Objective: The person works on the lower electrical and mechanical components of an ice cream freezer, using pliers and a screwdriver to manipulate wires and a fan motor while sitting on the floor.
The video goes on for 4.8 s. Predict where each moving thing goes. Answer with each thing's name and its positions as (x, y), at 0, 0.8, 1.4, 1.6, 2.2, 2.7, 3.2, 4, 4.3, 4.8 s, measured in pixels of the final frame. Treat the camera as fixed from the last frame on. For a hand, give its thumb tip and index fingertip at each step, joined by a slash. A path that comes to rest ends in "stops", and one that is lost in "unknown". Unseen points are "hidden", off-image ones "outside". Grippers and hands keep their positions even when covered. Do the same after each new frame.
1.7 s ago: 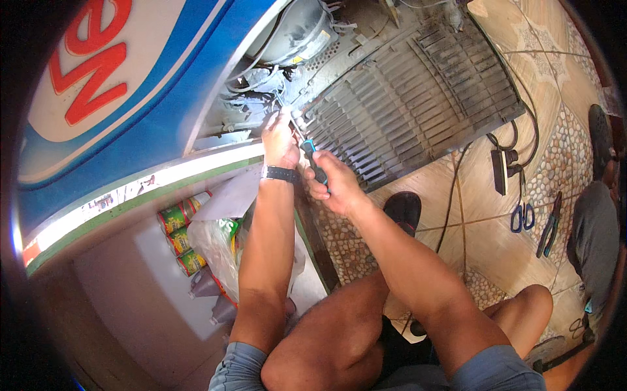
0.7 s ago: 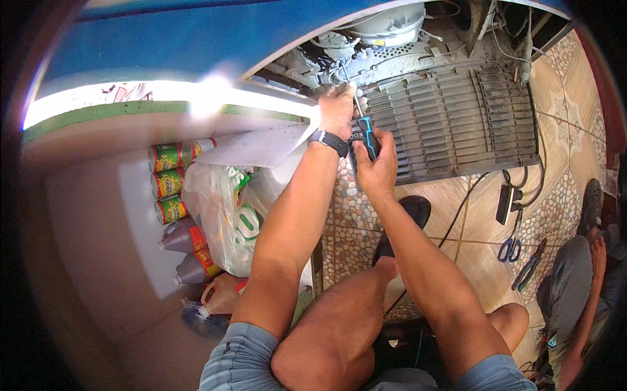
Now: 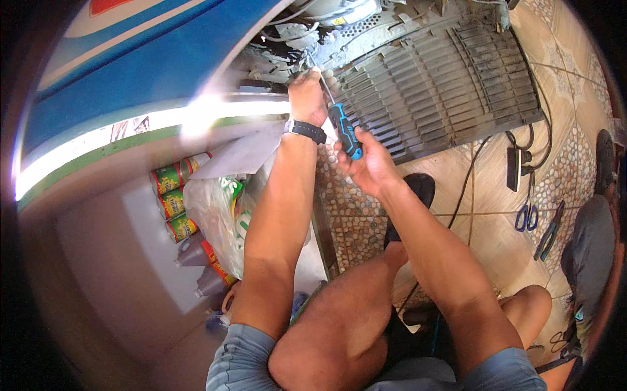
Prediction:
blue and black screwdriver: (336, 110) (337, 113) (332, 115) (338, 110) (341, 115) (332, 108) (330, 110) (335, 109) (336, 109) (350, 118)
left hand: (316, 67)/(325, 69) (311, 61)/(319, 62) (310, 56)/(310, 56) (312, 56)/(316, 56) (314, 53)/(323, 56) (298, 48)/(303, 48) (295, 49)/(299, 49) (299, 46)/(303, 49) (301, 46)/(305, 46) (310, 51)/(318, 55)
right hand: (356, 130)/(345, 134) (339, 134)/(350, 124) (344, 132)/(334, 141) (335, 138)/(352, 121) (345, 134)/(343, 134) (332, 131)/(341, 126) (330, 127)/(335, 128) (333, 130)/(345, 119) (335, 132)/(347, 121) (358, 133)/(360, 131)

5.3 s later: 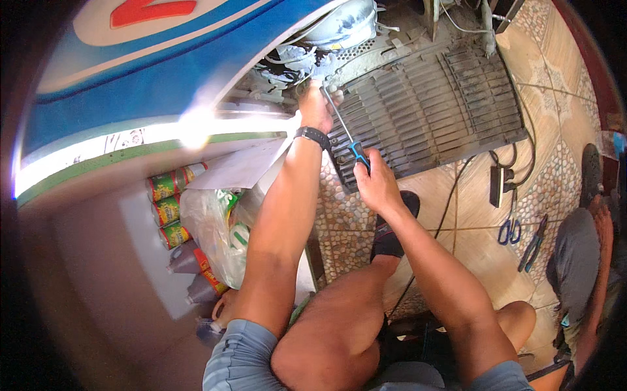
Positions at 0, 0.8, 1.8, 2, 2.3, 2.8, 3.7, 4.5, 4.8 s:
blue and black screwdriver: (355, 147) (424, 184) (379, 171) (377, 140) (354, 122) (351, 120) (353, 118) (358, 116) (348, 121)
small metal clamp with screw: (319, 84) (366, 120) (264, 191) (271, 182) stops
left hand: (316, 77)/(324, 81) (373, 117)/(373, 128) (282, 184)/(263, 184) (340, 163)/(338, 160) (334, 84)/(335, 81) (332, 79)/(332, 73) (332, 70)/(334, 72) (335, 67)/(341, 70) (326, 67)/(331, 68)
right hand: (360, 163)/(367, 153) (429, 203)/(427, 196) (386, 186)/(386, 186) (381, 153)/(382, 157) (356, 132)/(358, 136) (352, 132)/(353, 134) (355, 124)/(350, 132) (359, 134)/(371, 124) (357, 147)/(362, 141)

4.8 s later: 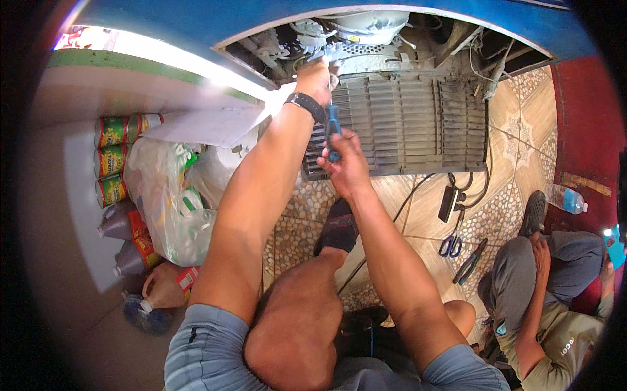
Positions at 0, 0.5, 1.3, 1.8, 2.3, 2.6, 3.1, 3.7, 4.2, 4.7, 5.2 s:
blue and black screwdriver: (332, 110) (337, 111) (333, 113) (342, 112) (349, 117) (352, 153) (291, 217) (372, 204) (408, 212) (409, 209) (400, 192)
small metal clamp with screw: hidden hidden hidden hidden (333, 51) (321, 78) (234, 156) (230, 160) stops
left hand: (327, 54)/(332, 56) (328, 51)/(331, 56) (323, 50)/(331, 55) (334, 44)/(334, 46) (331, 49)/(334, 49) (324, 76)/(325, 77) (235, 151)/(243, 154) (330, 99)/(299, 87) (324, 37)/(293, 41) (323, 39)/(292, 43) (313, 46)/(283, 39)
right hand: (334, 138)/(338, 133) (330, 139)/(344, 123) (334, 130)/(330, 130) (332, 131)/(343, 124) (345, 138)/(357, 126) (353, 175)/(364, 160) (306, 231)/(306, 225) (378, 222)/(377, 215) (406, 230)/(405, 225) (407, 227)/(407, 221) (397, 210)/(399, 204)

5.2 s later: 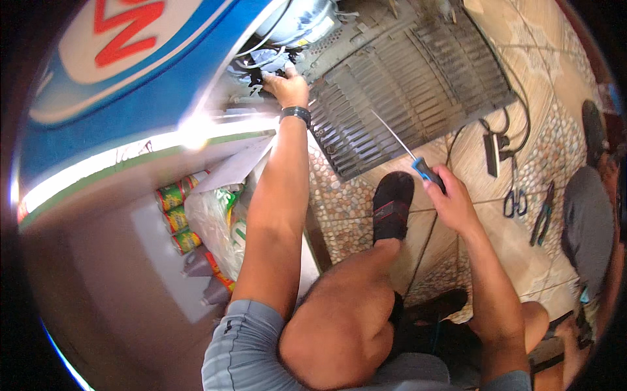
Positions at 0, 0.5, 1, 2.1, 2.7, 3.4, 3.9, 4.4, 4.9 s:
blue and black screwdriver: (417, 163) (361, 141) (352, 140) (440, 189) (448, 210) (443, 221) stops
dusty grey plastic terminal cover: (273, 63) (263, 62) (255, 67) (283, 53) (275, 63) (267, 63) stops
left hand: (286, 65)/(261, 72) (273, 70)/(269, 70) (275, 77)/(271, 76) (309, 60)/(285, 59) (298, 48)/(283, 60) (294, 76)/(270, 68) (286, 86)/(267, 78) (306, 67)/(285, 61) (292, 76)/(271, 68)
right hand: (425, 183)/(429, 175) (372, 158)/(378, 150) (371, 154)/(378, 144) (456, 202)/(462, 188) (461, 220)/(468, 206) (524, 213)/(537, 206) (528, 249)/(548, 223) (524, 290)/(527, 283) (481, 291)/(489, 283)

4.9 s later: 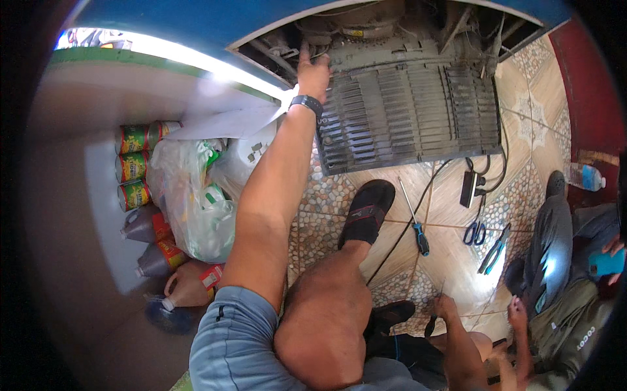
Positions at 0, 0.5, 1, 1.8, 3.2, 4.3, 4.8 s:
blue and black screwdriver: (432, 321) (392, 183) (332, 95) (330, 93) (346, 94) (426, 175) (450, 225)
dusty grey plastic terminal cover: (326, 30) (326, 30) (326, 30) (326, 30) (329, 32) (337, 59) (400, 84)
left hand: (333, 53)/(313, 37) (337, 58)/(328, 46) (326, 66)/(331, 61) (326, 57)/(326, 50) (338, 42)/(337, 44) (361, 53)/(350, 53) (416, 92)/(396, 81)
right hand: (429, 306)/(437, 300) (394, 184)/(388, 173) (328, 106)/(331, 87) (334, 87)/(323, 90) (337, 95)/(351, 103) (429, 175)/(427, 185) (450, 228)/(449, 237)

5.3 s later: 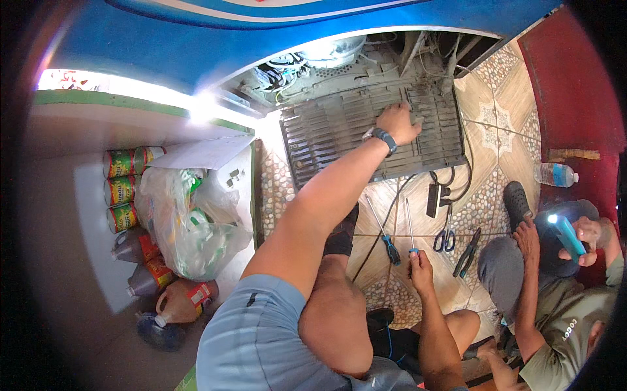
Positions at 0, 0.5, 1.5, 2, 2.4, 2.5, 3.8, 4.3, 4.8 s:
blue and black screwdriver: (413, 250) (410, 242) (392, 227) (391, 224) (393, 226) (390, 227) (395, 229) (399, 232) (399, 232)
dusty grey plastic terminal cover: (409, 110) (418, 96) (423, 104) stops
left hand: (419, 125)/(405, 109) (431, 109)/(409, 87) (280, 81)/(276, 71) (285, 89)/(278, 83) (295, 96)/(280, 84) (293, 96)/(279, 87) (300, 98)/(287, 93) (293, 100)/(279, 96) (284, 106)/(275, 97)
right hand: (415, 254)/(413, 262) (411, 244)/(409, 252) (391, 230)/(391, 233) (389, 228)/(391, 232) (390, 231)/(394, 233) (389, 231)/(393, 233) (393, 234)/(398, 233) (400, 244)/(408, 231) (402, 245)/(409, 231)

